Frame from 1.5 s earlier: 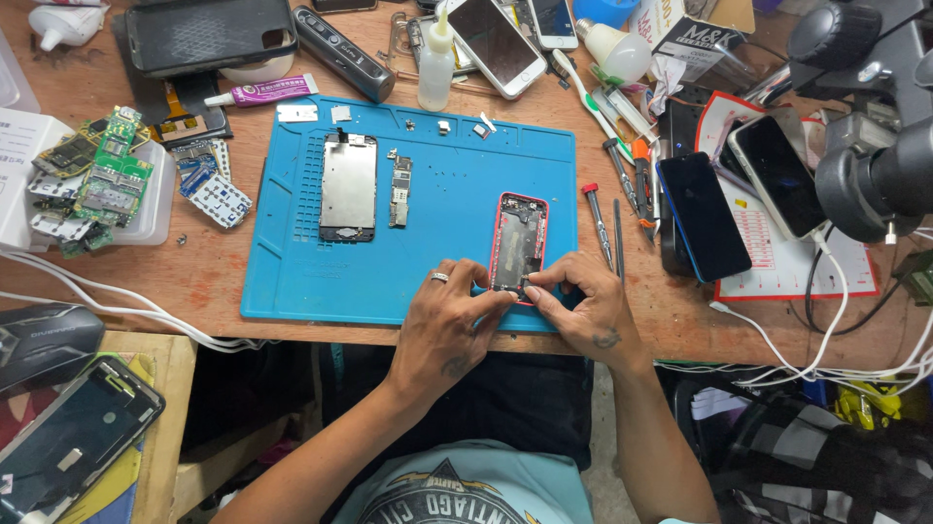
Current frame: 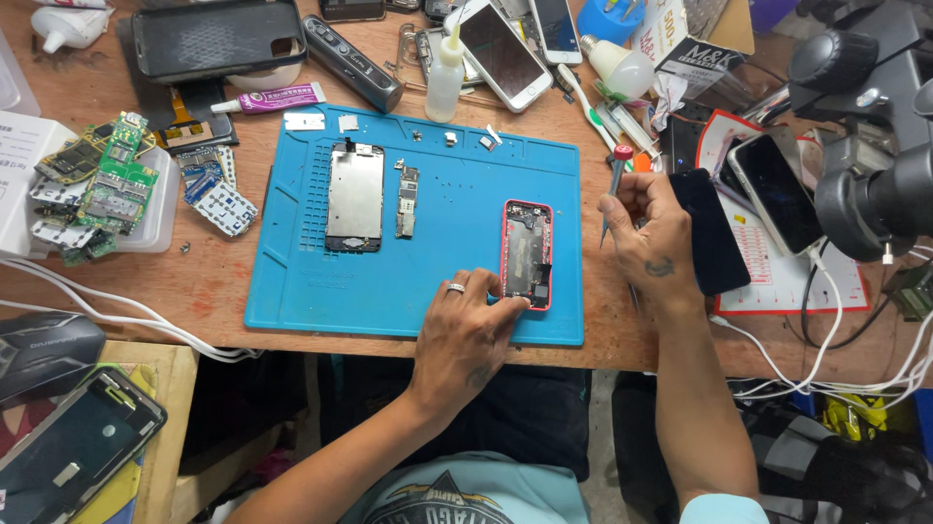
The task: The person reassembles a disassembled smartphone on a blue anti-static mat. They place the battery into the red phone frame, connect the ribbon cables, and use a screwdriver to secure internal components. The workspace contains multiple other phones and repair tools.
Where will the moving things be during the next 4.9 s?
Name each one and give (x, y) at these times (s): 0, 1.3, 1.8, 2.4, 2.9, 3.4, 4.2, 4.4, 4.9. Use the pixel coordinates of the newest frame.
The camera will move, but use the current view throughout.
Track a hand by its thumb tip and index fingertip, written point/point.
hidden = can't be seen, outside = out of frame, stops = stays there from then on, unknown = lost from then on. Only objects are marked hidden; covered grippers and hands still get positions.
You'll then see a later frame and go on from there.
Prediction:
red-capped precision screwdriver: (612, 192) (588, 211) (601, 195) stops
left hand: (513, 318)/(522, 304) (518, 306)/(525, 287) (526, 307)/(518, 276) (522, 302)/(522, 277) (518, 307)/(527, 277) (520, 314)/(533, 288) (519, 310)/(530, 283) stops
right hand: (603, 197)/(618, 183) (575, 229)/(588, 201) (560, 281)/(560, 269) (557, 287)/(549, 273) (549, 289)/(549, 272) (546, 289)/(547, 275) (550, 286)/(546, 275) (549, 292)/(543, 279) (548, 294)/(545, 281)

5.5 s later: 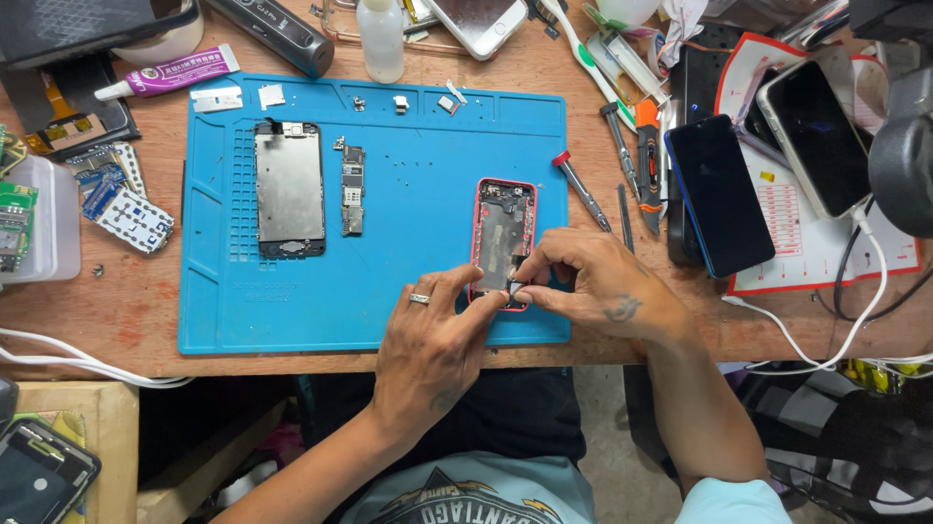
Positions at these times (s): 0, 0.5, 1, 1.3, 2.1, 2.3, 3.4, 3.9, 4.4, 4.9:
red-capped precision screwdriver: (586, 195) (586, 195) (580, 198) (581, 200) (593, 285) (576, 298) (601, 288) (612, 287) (599, 290) (582, 290)
left hand: (487, 320)/(500, 291) (486, 323)/(501, 294) (486, 325)/(500, 295) (487, 325)/(499, 295) (493, 319)/(500, 296) (493, 319)/(498, 295) (501, 311)/(500, 294) (501, 304)/(495, 293) (495, 287)/(489, 279) (497, 290)/(488, 282)
right hand: (522, 299)/(522, 281) (524, 295)/(523, 278) (583, 209)/(591, 196) (576, 216)/(591, 191) (576, 293)/(609, 256) (557, 308)/(587, 280) (576, 294)/(603, 267) (580, 295)/(608, 266) (568, 303)/(590, 272) (554, 302)/(573, 275)

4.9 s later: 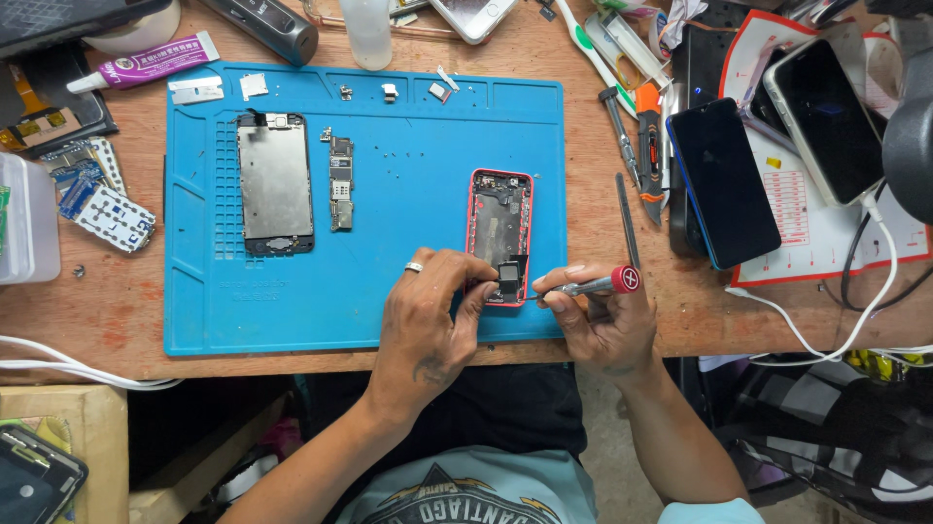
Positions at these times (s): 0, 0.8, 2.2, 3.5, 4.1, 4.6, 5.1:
red-capped precision screwdriver: (583, 288) (582, 283) (600, 274) (523, 279) (526, 278) (528, 277) (557, 264)
left hand: (495, 287)/(486, 278) (497, 293)/(492, 285) (472, 303)/(477, 285) (487, 316)/(480, 287) (482, 319)/(493, 297) stops
right hand: (555, 298)/(574, 270) (554, 295)/(571, 267) (584, 275)/(581, 262) (513, 295)/(526, 269) (512, 293)/(525, 272) (512, 295)/(524, 274) (552, 271)/(549, 261)

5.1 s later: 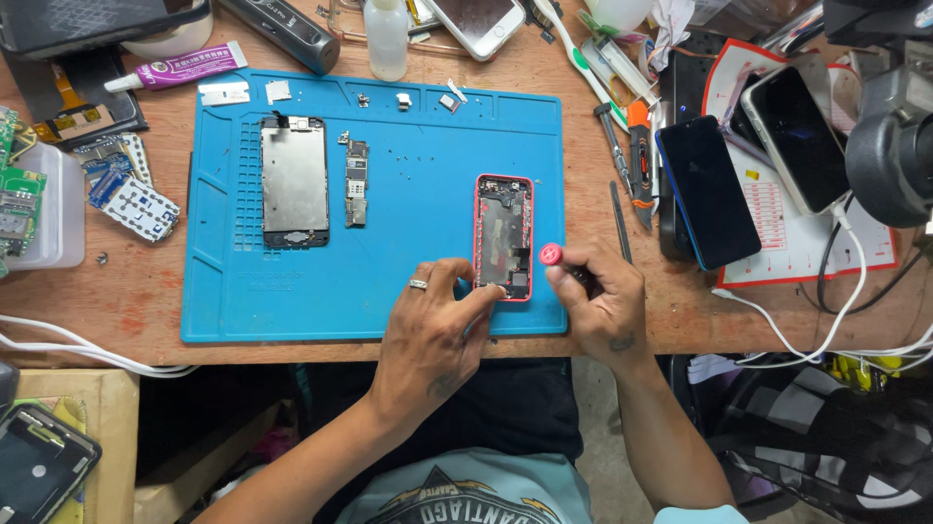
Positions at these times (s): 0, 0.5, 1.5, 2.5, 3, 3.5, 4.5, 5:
red-capped precision screwdriver: (557, 262) (616, 251) (582, 234) (601, 145) (573, 139) (573, 133) (545, 159) (459, 173)
right hand: (552, 269)/(549, 260) (608, 254)/(596, 243) (565, 248)/(612, 173) (580, 156)/(655, 65) (557, 144)/(621, 61) (552, 140)/(598, 65) (521, 176)/(575, 95) (450, 192)/(468, 122)

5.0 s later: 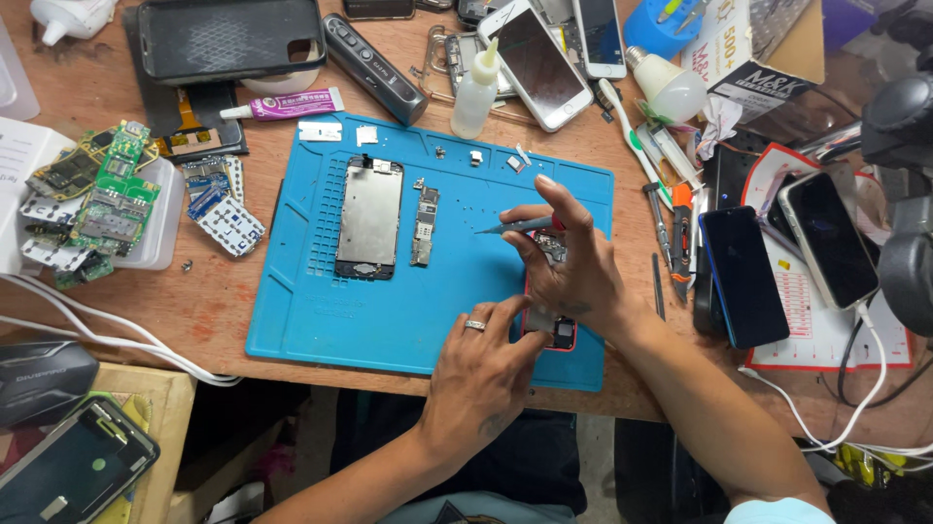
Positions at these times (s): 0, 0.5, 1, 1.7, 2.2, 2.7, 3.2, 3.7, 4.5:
red-capped precision screwdriver: (525, 226) (522, 220) (523, 220) (531, 213) (520, 208) (524, 210) (518, 210) (523, 209) (582, 254)
right hand: (509, 240)/(544, 184) (507, 233)/(542, 176) (506, 233)/(542, 175) (511, 227)/(552, 167) (505, 222)/(544, 161) (507, 223)/(550, 162) (503, 224)/(543, 163) (505, 223)/(549, 162) (560, 269)/(621, 213)

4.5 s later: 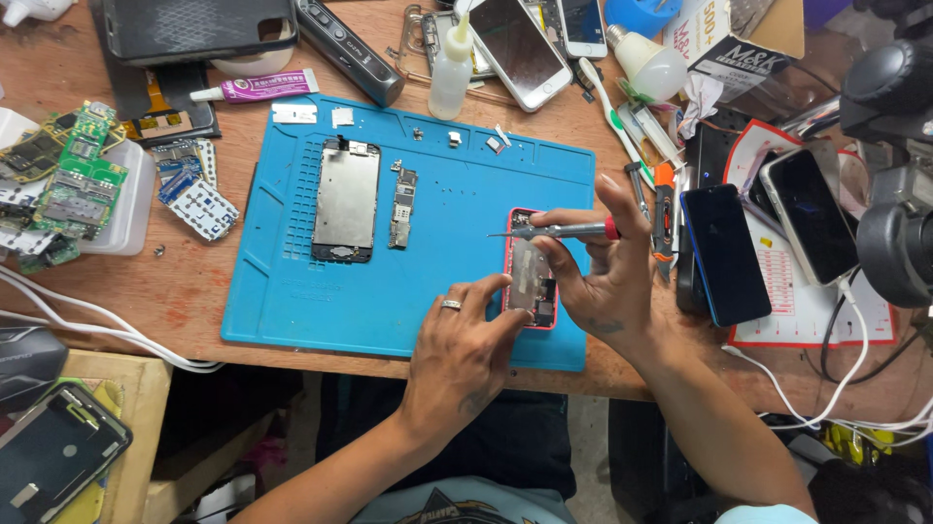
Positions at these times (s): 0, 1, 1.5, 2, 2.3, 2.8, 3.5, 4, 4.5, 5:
red-capped precision screwdriver: (561, 231) (636, 317) (626, 310) (619, 309) (618, 309) (625, 308) (638, 274) (606, 265) stops
metal tweezers: (644, 270) (644, 270) (644, 270) (644, 270) (644, 270) (644, 270) (644, 270) (668, 272) (643, 327) (597, 325)
right hand: (541, 248)/(599, 188) (599, 330)/(665, 283) (594, 329)/(657, 282) (589, 328)/(652, 282) (590, 328)/(653, 282) (599, 327)/(665, 284) (625, 279)/(645, 237) (680, 297)/(682, 273) (619, 330)/(642, 311) (569, 332)/(604, 303)

